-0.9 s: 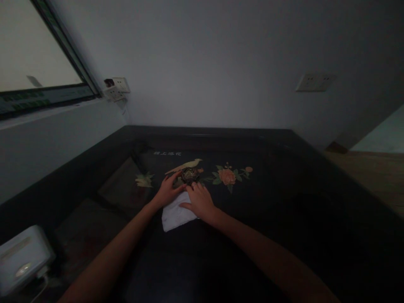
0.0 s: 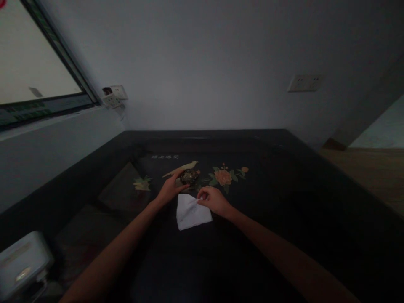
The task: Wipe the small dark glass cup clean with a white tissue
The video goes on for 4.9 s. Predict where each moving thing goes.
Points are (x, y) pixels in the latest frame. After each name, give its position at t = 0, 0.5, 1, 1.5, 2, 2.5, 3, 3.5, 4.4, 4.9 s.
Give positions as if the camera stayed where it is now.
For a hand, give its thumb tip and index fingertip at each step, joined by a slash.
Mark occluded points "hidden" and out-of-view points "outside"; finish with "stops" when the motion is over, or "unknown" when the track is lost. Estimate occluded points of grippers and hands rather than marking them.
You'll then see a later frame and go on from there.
small dark glass cup: (189, 177) (210, 180) (220, 181) (221, 182) (223, 183) (221, 182) (209, 185) (209, 188) (215, 194) (207, 197)
white tissue: (193, 212) (223, 214) (223, 210) (221, 211) (222, 212) (223, 212) (222, 213) (220, 212) (228, 177) (216, 181)
left hand: (187, 186)/(185, 171) (210, 189)/(207, 172) (219, 195)/(215, 173) (222, 195)/(219, 171) (225, 195)/(222, 171) (225, 194)/(220, 174) (214, 193)/(204, 176) (212, 198)/(204, 178) (205, 185)/(210, 179) (202, 185)/(214, 188)
right hand: (198, 202)/(198, 199) (229, 207)/(224, 200) (227, 209)/(229, 199) (226, 209)/(229, 196) (228, 210)/(232, 205) (229, 209)/(229, 199) (229, 209)/(228, 197) (228, 208)/(231, 208) (239, 177)/(235, 175) (215, 209)/(209, 202)

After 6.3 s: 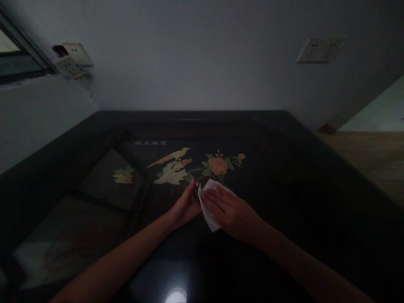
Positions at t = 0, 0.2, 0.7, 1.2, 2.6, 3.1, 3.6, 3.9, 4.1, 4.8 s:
white tissue: (214, 202) (215, 203) (218, 205) (219, 196) (219, 203) (219, 200) (215, 210) stops
left hand: (197, 179)/(211, 176) (199, 181)/(211, 178) (202, 184)/(212, 178) (201, 184)/(211, 183) (199, 180)/(210, 184) (204, 187)/(213, 184) (200, 183)/(212, 181) (202, 184)/(213, 187) (204, 182)/(214, 184) (204, 188)/(215, 186)
right hand: (213, 213)/(200, 199) (212, 214)/(201, 200) (216, 210)/(209, 199) (222, 202)/(208, 191) (215, 208)/(207, 200) (220, 204)/(209, 197) (213, 212)/(207, 203) (212, 214)/(201, 202) (213, 212)/(205, 201) (215, 217)/(198, 202)

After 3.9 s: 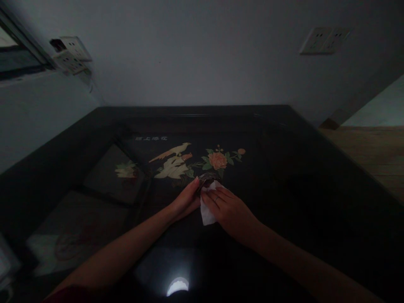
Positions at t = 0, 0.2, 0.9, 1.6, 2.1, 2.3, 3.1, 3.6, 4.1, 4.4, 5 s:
right hand: (210, 206)/(200, 194) (211, 204)/(203, 194) (214, 209)/(197, 195) (215, 207)/(201, 194) (209, 213)/(198, 196) (215, 205)/(203, 197) (214, 203)/(201, 194) (216, 202)/(207, 194) (216, 208)/(199, 193) (213, 206)/(199, 191) (219, 202)/(208, 193)

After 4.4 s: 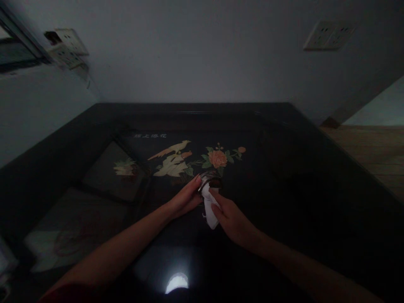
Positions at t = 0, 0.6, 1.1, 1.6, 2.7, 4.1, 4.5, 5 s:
white tissue: (211, 205) (214, 198) (212, 198) (211, 201) (212, 203) (211, 200) (215, 200) (211, 202)
right hand: (213, 205)/(199, 189) (219, 200)/(208, 192) (212, 207)/(198, 193) (219, 205)/(202, 194) (207, 209)/(198, 198) (217, 208)/(198, 194) (217, 199)/(207, 190) (217, 206)/(200, 194)

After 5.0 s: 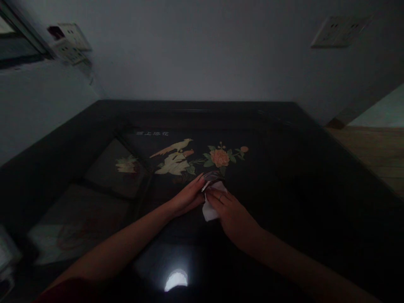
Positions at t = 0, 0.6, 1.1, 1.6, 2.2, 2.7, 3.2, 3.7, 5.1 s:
right hand: (219, 205)/(202, 193) (220, 202)/(206, 194) (218, 197)/(210, 190) (220, 204)/(200, 193) (218, 197)/(209, 191) (219, 207)/(200, 191) (220, 198)/(209, 192) (220, 205)/(201, 193) (219, 206)/(200, 192)

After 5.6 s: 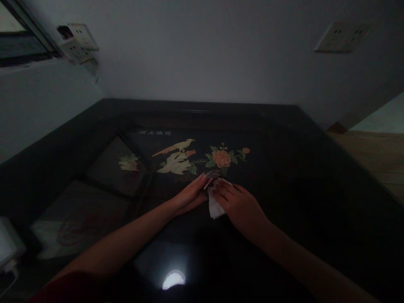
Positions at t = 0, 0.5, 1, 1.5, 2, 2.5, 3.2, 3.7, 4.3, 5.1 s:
white tissue: (217, 199) (217, 203) (217, 198) (222, 192) (225, 193) (217, 195) stops
left hand: (207, 177)/(215, 176) (207, 176)/(217, 176) (206, 174)/(219, 176) (213, 205)/(215, 167) (212, 199)/(217, 184) (206, 179)/(218, 174) (205, 173)/(215, 170) (209, 181)/(215, 169) stops
right hand: (222, 199)/(212, 192) (217, 202)/(201, 190) (220, 197)/(212, 193) (233, 199)/(210, 194) (228, 202)/(207, 198) (226, 203)/(203, 191) (222, 198)/(212, 191) (221, 199)/(207, 194) (223, 194)/(214, 189) (223, 199)/(211, 200)

